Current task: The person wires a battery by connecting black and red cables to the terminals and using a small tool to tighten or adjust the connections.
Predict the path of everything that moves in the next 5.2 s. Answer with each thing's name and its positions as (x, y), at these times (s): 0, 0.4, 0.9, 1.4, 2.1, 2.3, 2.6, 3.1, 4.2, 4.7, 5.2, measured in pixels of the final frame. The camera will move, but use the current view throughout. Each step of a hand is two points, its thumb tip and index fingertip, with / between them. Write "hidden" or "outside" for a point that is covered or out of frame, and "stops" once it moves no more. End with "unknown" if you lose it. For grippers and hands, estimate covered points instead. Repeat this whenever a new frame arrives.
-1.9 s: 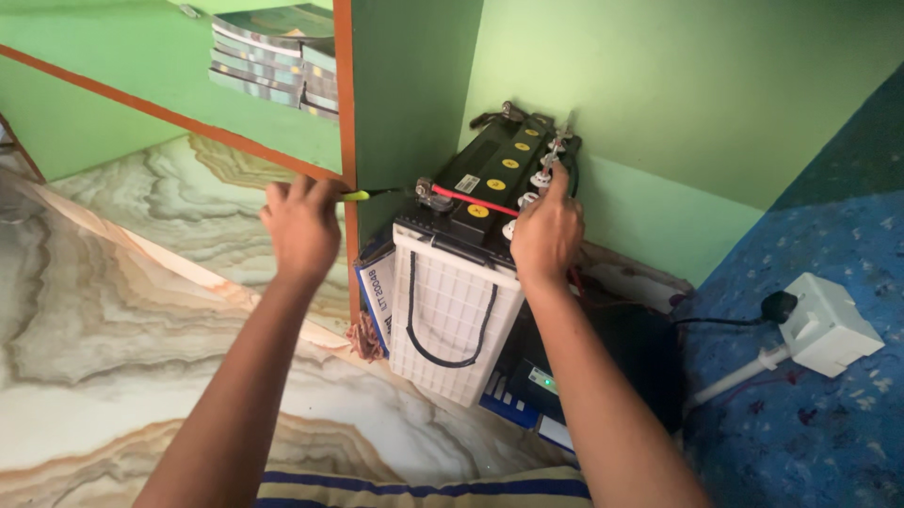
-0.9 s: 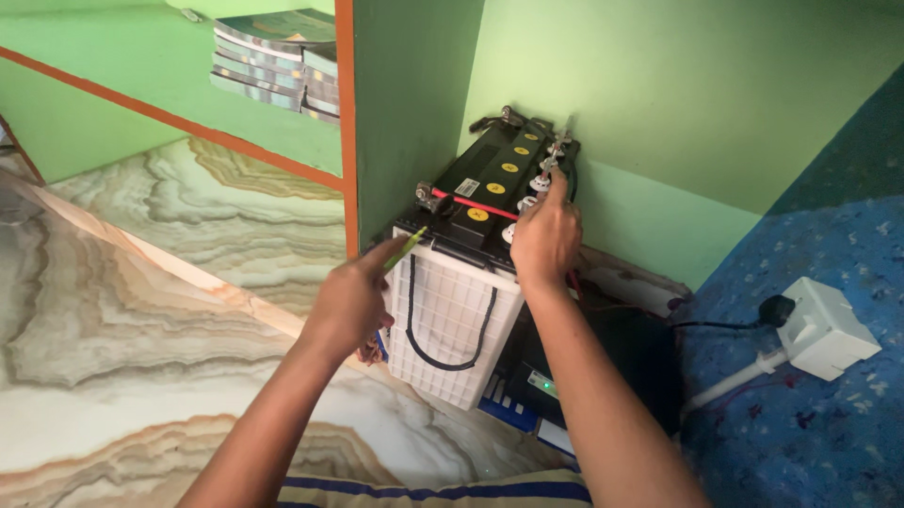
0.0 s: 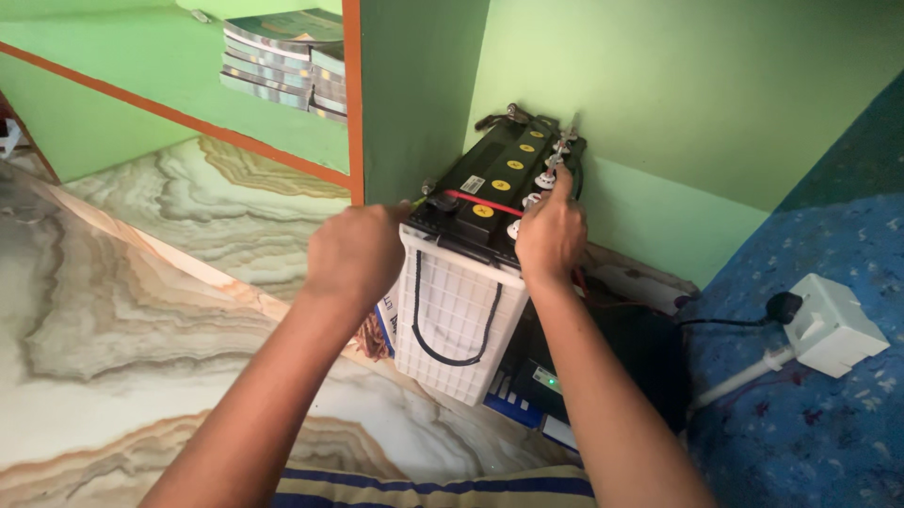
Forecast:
green and black toothbrush: (410, 207) (411, 219) (417, 242) (401, 253) (421, 251) (401, 260) (376, 251) (384, 265) (349, 222) (350, 220) (353, 230)
left hand: (384, 218)/(406, 208) (382, 238)/(404, 223) (396, 253)/(418, 241) (383, 263)/(390, 246) (408, 267)/(414, 255) (387, 271)/(395, 260) (355, 263)/(356, 255) (366, 283)/(370, 263) (311, 219)/(340, 213) (330, 220)/(339, 214) (335, 228)/(341, 224)

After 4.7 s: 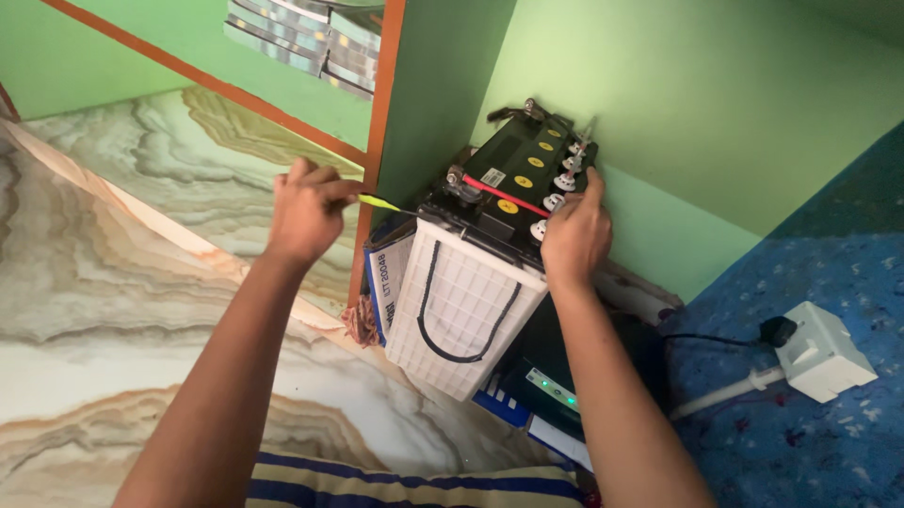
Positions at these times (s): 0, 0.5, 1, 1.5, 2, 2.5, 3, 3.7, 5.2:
green and black toothbrush: (371, 200) (372, 210) (380, 203) (398, 203) (398, 208) (412, 215) (430, 232) (400, 213) (427, 217)
left hand: (350, 198)/(361, 192) (354, 207)/(359, 203) (351, 197)/(372, 191) (368, 201)/(389, 193) (367, 203)/(388, 199) (379, 210)/(400, 205) (398, 238)/(416, 221) (355, 208)/(385, 200) (392, 208)/(413, 208)
right hand: (578, 197)/(591, 169) (577, 195)/(590, 170) (577, 195)/(591, 168) (578, 195)/(591, 166) (526, 243)/(540, 213) (492, 270)/(507, 258) (502, 268)/(506, 260) (502, 279)/(505, 267) (507, 276)/(507, 266)

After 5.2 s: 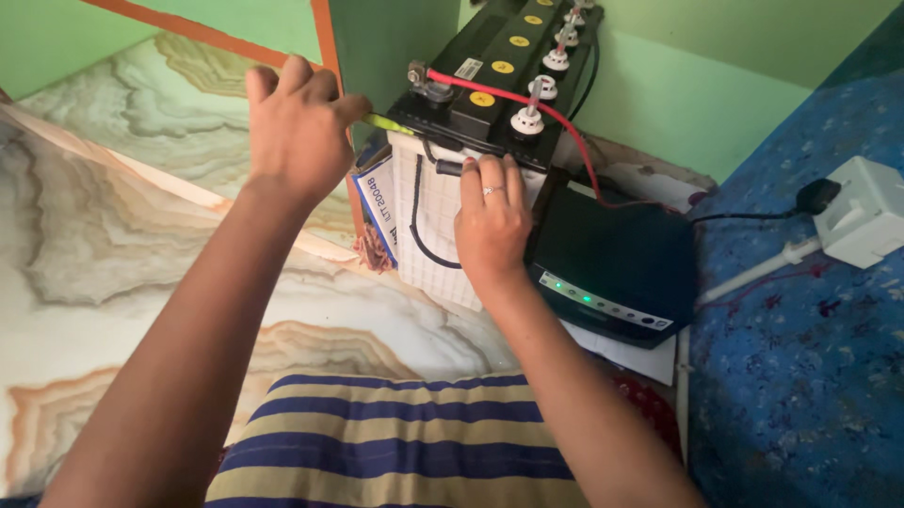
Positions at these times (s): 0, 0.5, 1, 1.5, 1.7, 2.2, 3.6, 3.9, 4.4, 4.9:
green and black toothbrush: (379, 121) (360, 127) (323, 122) (440, 137) (471, 143) (473, 50) (423, 169) (467, 123) (475, 18) (505, 10)
left hand: (336, 117)/(360, 113) (315, 130)/(341, 121) (276, 136)/(309, 119) (427, 167)/(420, 141) (467, 195)/(457, 170) (483, 191)/(451, 166) (476, 198)/(456, 181) (471, 198)/(450, 174) (468, 198)/(453, 175) (461, 197)/(446, 172)
right hand: (473, 174)/(471, 162) (471, 177)/(466, 163) (473, 179)/(469, 164) (468, 172)/(468, 154) (461, 161)/(472, 157) (479, 64)/(480, 57) (387, 156)/(376, 155) (437, 113)/(431, 106) (477, 38)/(464, 24) (512, 3)/(502, 6)

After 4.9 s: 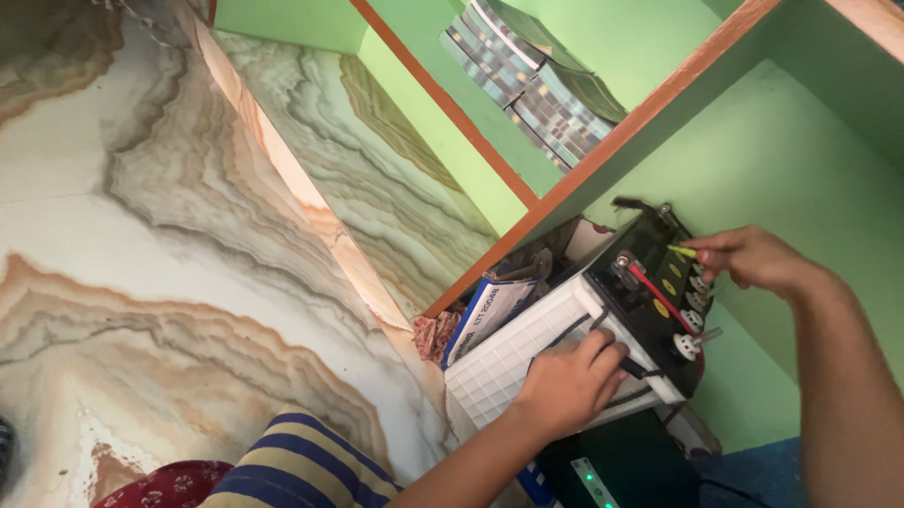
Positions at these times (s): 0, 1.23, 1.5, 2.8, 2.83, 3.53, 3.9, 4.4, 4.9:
green and black toothbrush: (686, 253) (673, 284) (653, 291) (626, 324) (627, 324) (641, 313) (632, 322) (662, 300) (675, 299)
left hand: (622, 378)/(621, 351) (616, 373)/(614, 348) (611, 381)/(606, 359) (629, 368)/(640, 339) (626, 367)/(638, 336) (594, 384)/(591, 358) (608, 362)/(613, 340) (649, 370)/(647, 345) (616, 377)/(602, 346)
right hand: (698, 254)/(683, 247) (636, 288)/(645, 290) (621, 295)/(632, 292) (635, 350)/(641, 321) (637, 351)/(642, 320) (594, 345)/(595, 342) (563, 348)/(575, 351) (578, 304)/(590, 315) (621, 282)/(623, 294)

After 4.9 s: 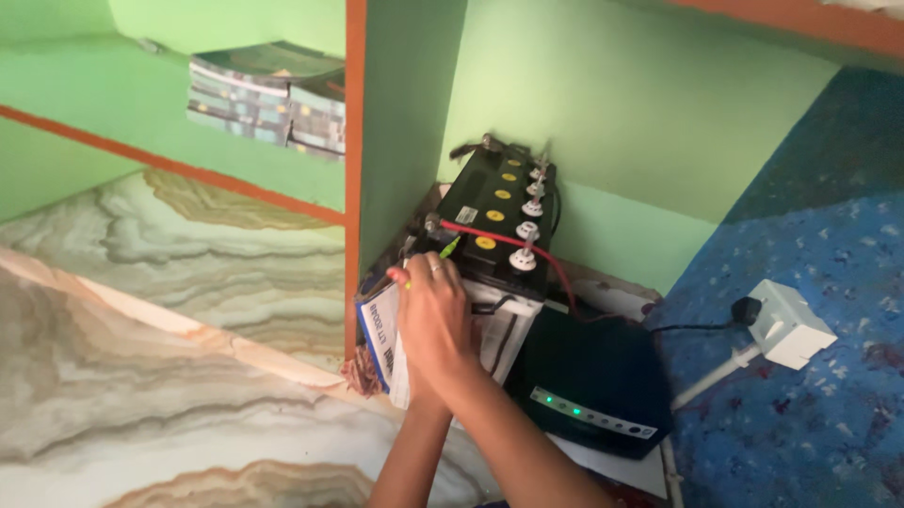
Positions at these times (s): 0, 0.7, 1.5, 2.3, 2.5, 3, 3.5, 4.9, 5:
green and black toothbrush: (444, 254) (438, 270) (421, 272) (459, 399) hidden hidden hidden (417, 380) (439, 382)
left hand: (480, 325)/(457, 307) (479, 326)/(456, 304) (471, 326)/(456, 299) (481, 336)/(474, 301) (487, 361)/(474, 302) (455, 352)/(472, 303) (458, 350)/(471, 302) (412, 339)/(400, 299) (425, 330)/(402, 301)
right hand: (393, 271)/(405, 277) (378, 310)/(395, 306) (389, 332)/(398, 332) (426, 459)/(420, 444) (415, 429)/(407, 410) (387, 470)/(383, 446) outside (424, 395)/(423, 366) (438, 375)/(438, 352)

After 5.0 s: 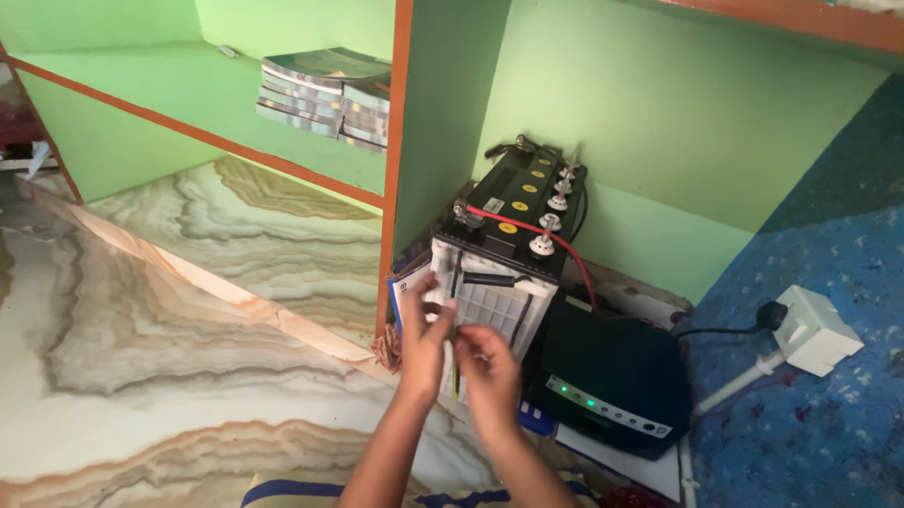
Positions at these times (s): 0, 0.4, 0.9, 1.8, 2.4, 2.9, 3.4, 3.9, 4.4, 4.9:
green and black toothbrush: (455, 353) (449, 288) (423, 264) (455, 253) (475, 246) (485, 230) (491, 230) (456, 263) (466, 257) hidden
left hand: (445, 304)/(427, 277) (443, 286)/(459, 284) (413, 278)/(407, 248) (467, 273)/(466, 272) (469, 265)/(467, 265) (476, 260)/(467, 249) (485, 260)/(476, 257) (438, 288)/(443, 285) (458, 279)/(457, 284) (477, 265)/(470, 265)
right hand: (455, 347)/(457, 327) (487, 283)/(471, 273) (465, 262)/(503, 189) (488, 254)/(490, 194) (476, 266)/(505, 196) (479, 276)/(502, 204) (481, 275)/(507, 202) (471, 267)/(501, 203) (473, 266)/(502, 199) (479, 268)/(500, 201)

